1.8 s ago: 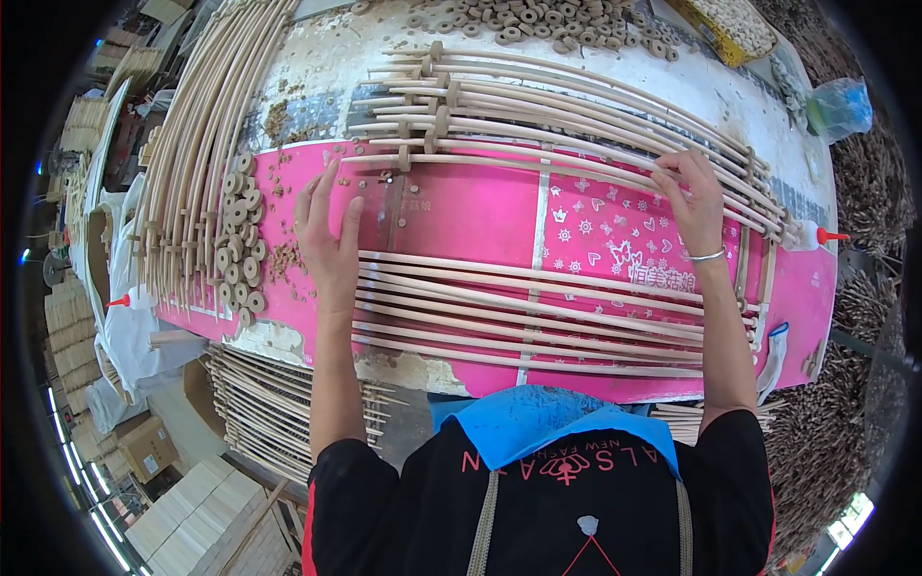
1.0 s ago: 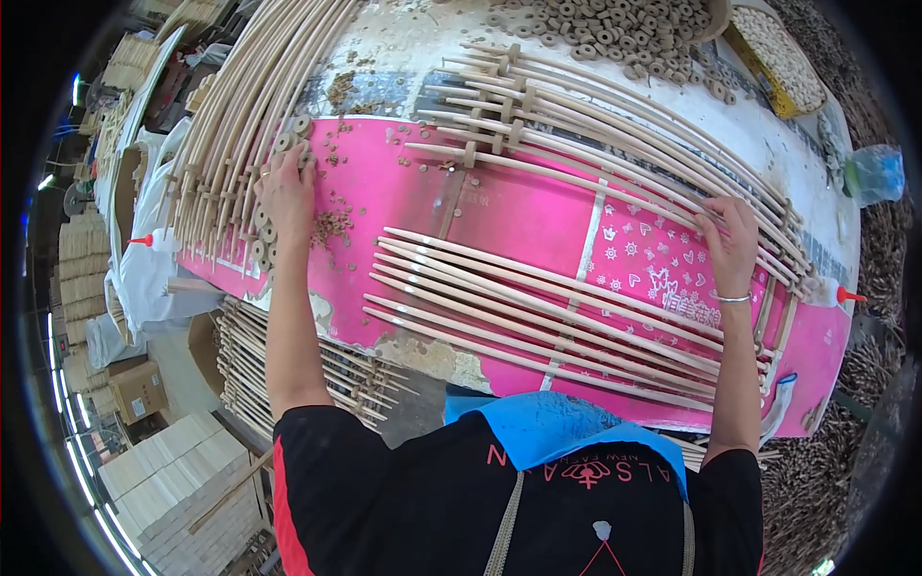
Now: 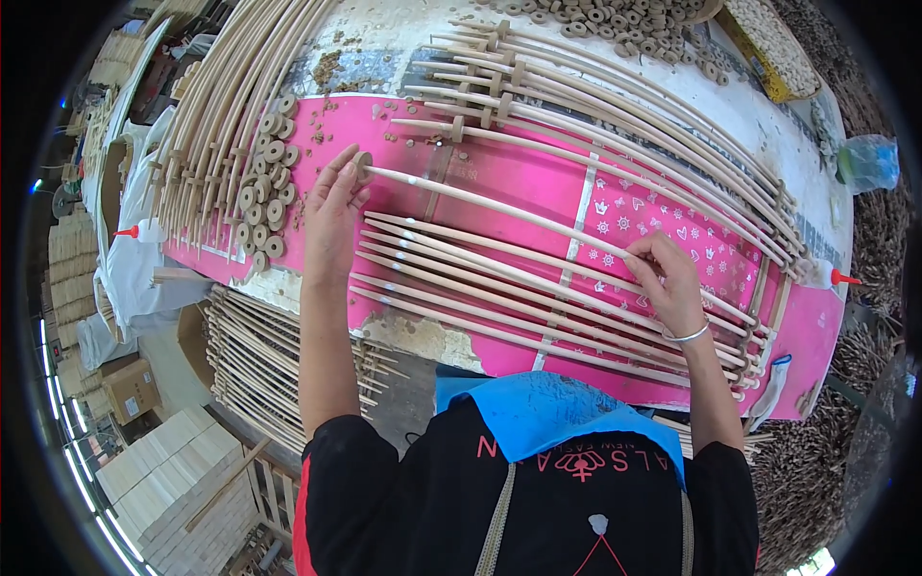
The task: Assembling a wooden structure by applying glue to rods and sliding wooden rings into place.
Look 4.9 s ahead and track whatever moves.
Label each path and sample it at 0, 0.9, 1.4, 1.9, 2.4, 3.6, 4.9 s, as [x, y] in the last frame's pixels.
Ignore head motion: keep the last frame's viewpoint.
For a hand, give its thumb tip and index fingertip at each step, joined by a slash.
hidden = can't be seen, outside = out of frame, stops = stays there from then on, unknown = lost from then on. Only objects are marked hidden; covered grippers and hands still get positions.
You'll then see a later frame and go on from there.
wooden rod with ball end: [573, 233] [597, 217] [602, 213] [591, 206] [594, 202] [649, 94] hidden
brown wooden ring: [363, 167] [406, 162] [414, 163] [432, 162] [438, 156] [522, 47] hidden
left hand: [349, 166]/[354, 146] [401, 163]/[368, 122] [393, 165]/[388, 124] [426, 174]/[432, 146] [435, 171]/[437, 134] [332, 159]/[325, 134] [342, 168]/[341, 157]
right hand: [629, 260]/[634, 255] [616, 226]/[622, 221] [615, 214]/[619, 212] [621, 219]/[630, 214] [630, 219]/[638, 211] [691, 134]/[694, 128] [618, 291]/[624, 281]

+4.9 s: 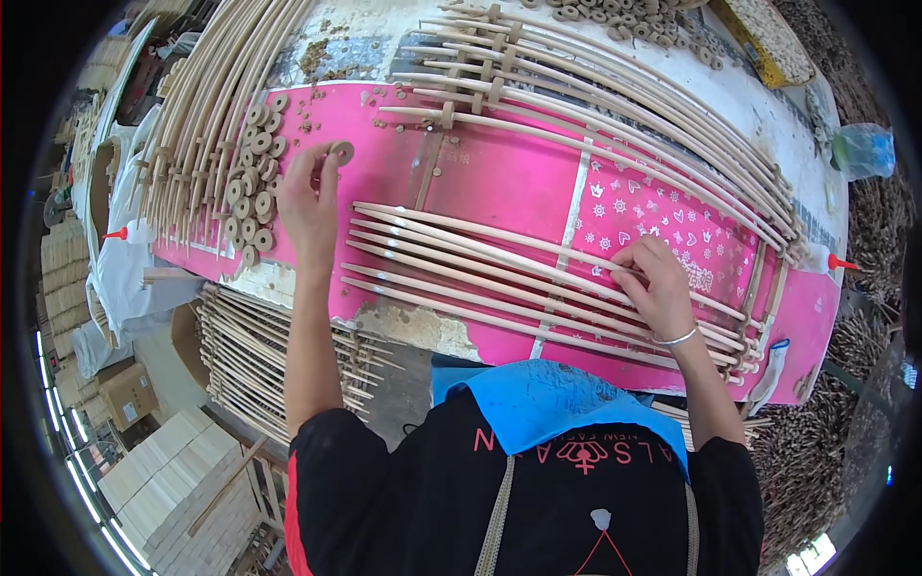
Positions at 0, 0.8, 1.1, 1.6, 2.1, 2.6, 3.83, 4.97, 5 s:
wooden rod with ball end: [562, 251] [566, 223] [566, 220] [569, 209] [587, 190] [595, 192] [585, 174] stops
wooden rod with ball end: [555, 275] [555, 275] [555, 275] [555, 275] [555, 275] [555, 275] [555, 275] [559, 208] [560, 209]
brown wooden ring: [341, 151] [350, 166] [350, 161] [400, 157] [431, 142] stops
left hand: [333, 155]/[332, 145] [346, 172]/[344, 158] [348, 170]/[346, 155] [400, 168]/[393, 150] [427, 154]/[421, 137] [423, 146]/[418, 128] [286, 170]/[277, 152] [314, 141]/[321, 129] [314, 143]/[323, 131]
right hand: [617, 276]/[622, 265] [628, 259]/[633, 251] [630, 257]/[635, 249] [630, 243]/[636, 237] [633, 213]/[639, 210] [621, 205]/[635, 197] [626, 278]/[635, 266] [628, 253]/[633, 245] [628, 253]/[633, 245]

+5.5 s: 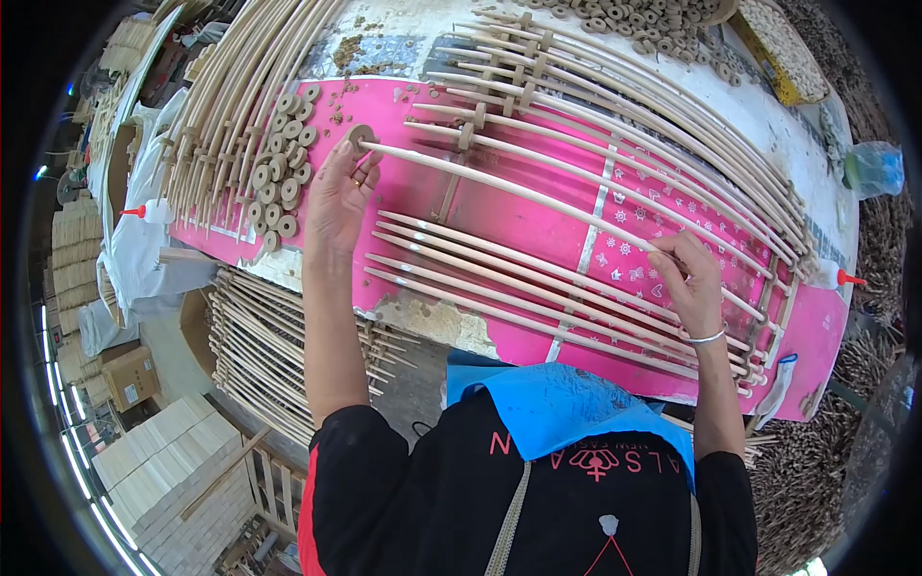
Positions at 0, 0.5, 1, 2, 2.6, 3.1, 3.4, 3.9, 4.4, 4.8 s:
wooden rod with ball end: [579, 215] [581, 208] [588, 218] [596, 212] [599, 200] stops
wooden rod with ball end: [575, 278] [575, 278] [575, 278] [575, 278] [575, 278] [572, 276] [583, 235] stops
brown wooden ring: [362, 141] [402, 136] [395, 150] [455, 161] stops
brown wooden ring: hidden hidden hidden hidden hidden hidden [349, 152] [374, 150] [419, 163] [440, 182]
left hand: [343, 148]/[356, 135] [391, 145]/[382, 127] [386, 159]/[372, 135] [441, 177]/[447, 144] [316, 153]/[302, 131] [297, 158]/[286, 149] [337, 151]/[337, 149] [367, 154]/[365, 151] [416, 173]/[410, 168] [443, 190]/[438, 185]
right hand: [652, 256]/[655, 248] [651, 250]/[660, 242] [637, 232]/[644, 226] [651, 237]/[657, 229] [652, 279]/[657, 271] [636, 301]/[642, 294] [648, 279]/[651, 275] [643, 275]/[648, 270] [643, 260]/[652, 251] [647, 259]/[656, 256]

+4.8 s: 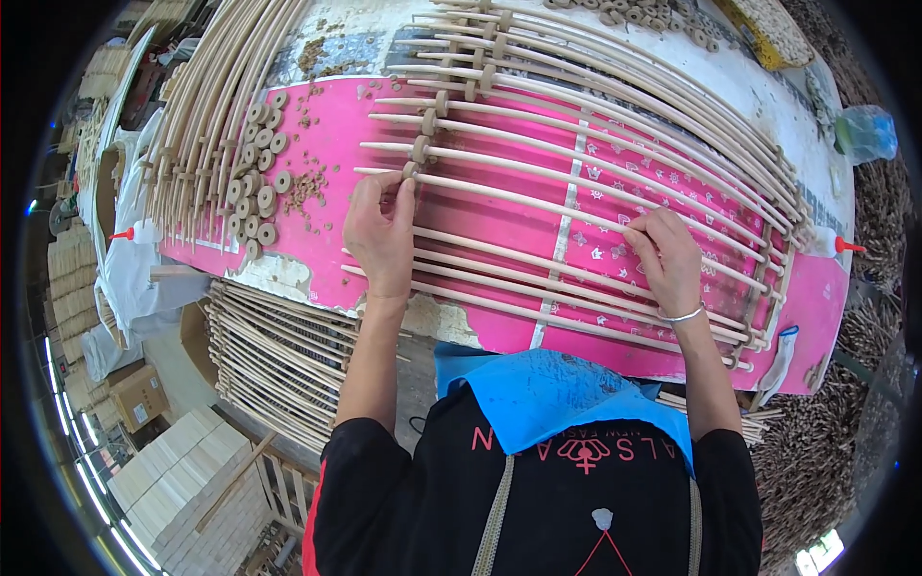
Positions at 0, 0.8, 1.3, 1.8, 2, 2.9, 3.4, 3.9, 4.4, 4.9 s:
wooden rod with ball end: [569, 212] [593, 219] [596, 220] [614, 225] [614, 225] [610, 211] [604, 207] [602, 211] [588, 211] [567, 198]
brown wooden ring: [411, 174] [395, 174] [386, 177] [382, 177] [382, 177] [391, 170] [423, 169] [423, 173] [407, 174] hidden
left hand: [412, 181]/[407, 177] [397, 180]/[394, 176] [390, 180]/[387, 177] [338, 182]/[334, 169] [331, 186]/[329, 171] [410, 186]/[413, 167] [468, 172]/[471, 158] [452, 180]/[456, 163] [440, 189]/[442, 173] [312, 210]/[312, 196]
right hand: [630, 235]/[639, 231] [613, 227]/[622, 222] [609, 224]/[615, 219] [590, 290]/[603, 278] [590, 284]/[598, 275] [647, 225]/[645, 222] [647, 227]/[645, 226] [673, 217]/[671, 212] [667, 231]/[670, 227] [663, 314]/[675, 294]

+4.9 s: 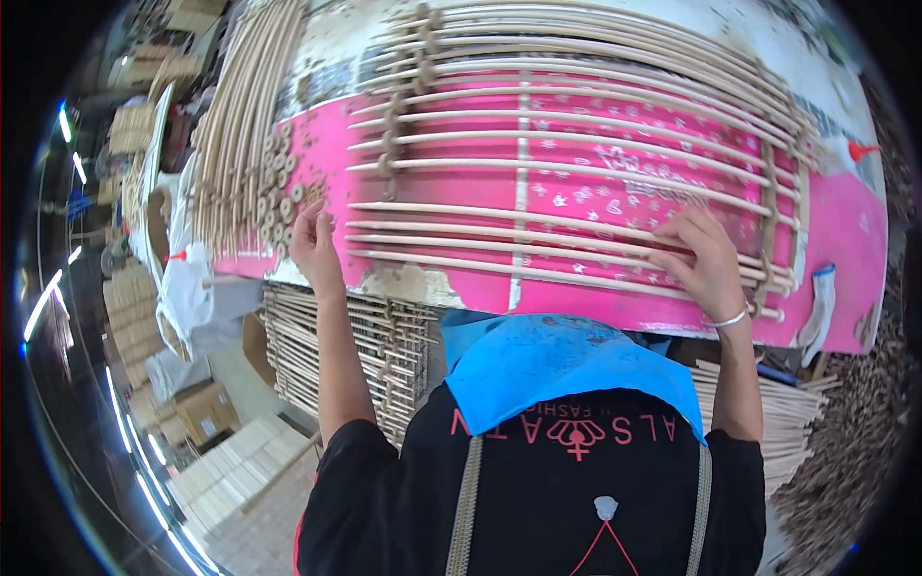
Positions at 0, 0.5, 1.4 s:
wooden rod with ball end: [558, 220] [545, 219] [546, 180]
brown wooden ring: hidden [290, 213] [312, 178]
left hand: [323, 213]/[322, 201] [300, 217]/[295, 208] [300, 185]/[309, 175]
right hand: [658, 259]/[668, 235] [658, 242]/[665, 233] [646, 206]/[645, 197]

